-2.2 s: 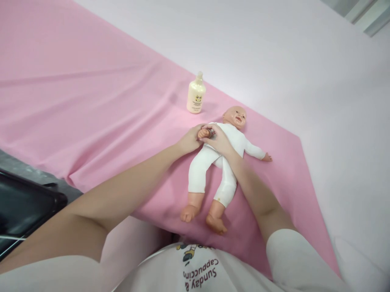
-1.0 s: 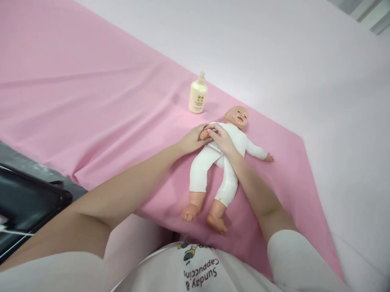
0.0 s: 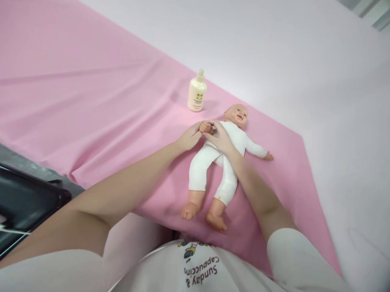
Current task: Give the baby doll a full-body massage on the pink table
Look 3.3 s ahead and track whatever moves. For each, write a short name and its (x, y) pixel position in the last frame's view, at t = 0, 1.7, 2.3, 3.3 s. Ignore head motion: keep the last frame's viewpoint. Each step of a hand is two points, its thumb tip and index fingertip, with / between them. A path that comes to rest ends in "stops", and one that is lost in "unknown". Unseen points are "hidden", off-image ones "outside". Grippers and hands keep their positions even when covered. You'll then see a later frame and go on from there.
baby doll in white outfit: (225, 145) (225, 144) (226, 145) (240, 144)
left hand: (204, 133)/(213, 128) (180, 119)/(184, 116) (197, 129)/(202, 130) (224, 158)/(227, 136)
right hand: (204, 134)/(203, 125) (208, 133)/(204, 132) (207, 191)/(203, 177) (215, 201)/(216, 178)

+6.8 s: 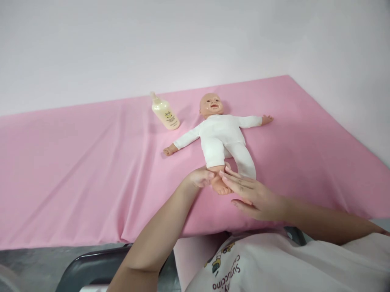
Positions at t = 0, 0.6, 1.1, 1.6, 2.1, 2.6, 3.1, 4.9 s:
right hand: (232, 202)/(216, 178) (230, 195)/(224, 161) (238, 194)/(222, 190) (237, 189)/(226, 179) (246, 190)/(237, 189) (237, 189)/(242, 163) (235, 186)/(231, 167) (234, 191)/(243, 180)

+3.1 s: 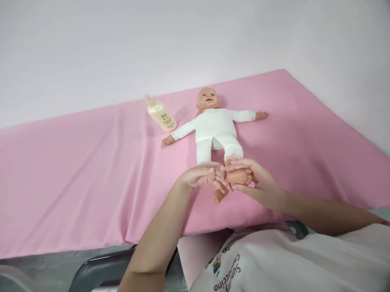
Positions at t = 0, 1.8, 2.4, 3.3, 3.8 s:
left hand: (214, 170)/(223, 179) (209, 182)/(234, 185) (208, 185)/(234, 188) (206, 183)/(234, 186) (195, 162)/(211, 172)
right hand: (233, 184)/(228, 165) (232, 188)/(240, 177) (234, 194)/(243, 186) (244, 183)/(245, 197) (232, 194)/(238, 202)

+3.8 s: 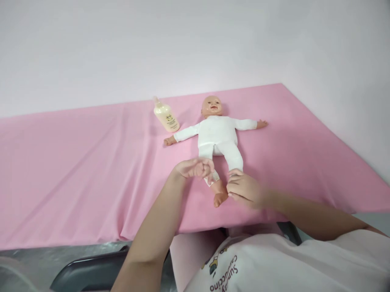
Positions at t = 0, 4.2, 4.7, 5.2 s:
baby doll in white outfit: (218, 133) (208, 133) (211, 133) (220, 133)
right hand: (229, 193)/(234, 200) (228, 178)/(224, 171) (229, 173)/(226, 167) (232, 166)/(235, 140)

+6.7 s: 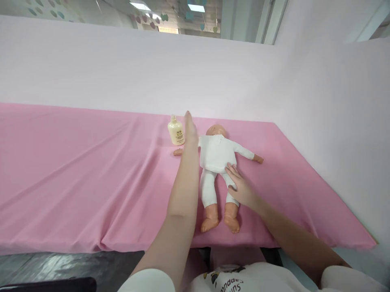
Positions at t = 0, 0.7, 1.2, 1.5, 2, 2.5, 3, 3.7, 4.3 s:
right hand: (231, 187)/(223, 167) (219, 179)/(221, 163) (215, 158)/(217, 148) (215, 154)/(209, 148) (211, 149)/(207, 142) (216, 146)/(217, 137) (220, 149)/(227, 142) (219, 157)/(222, 147) (231, 148)/(237, 144)

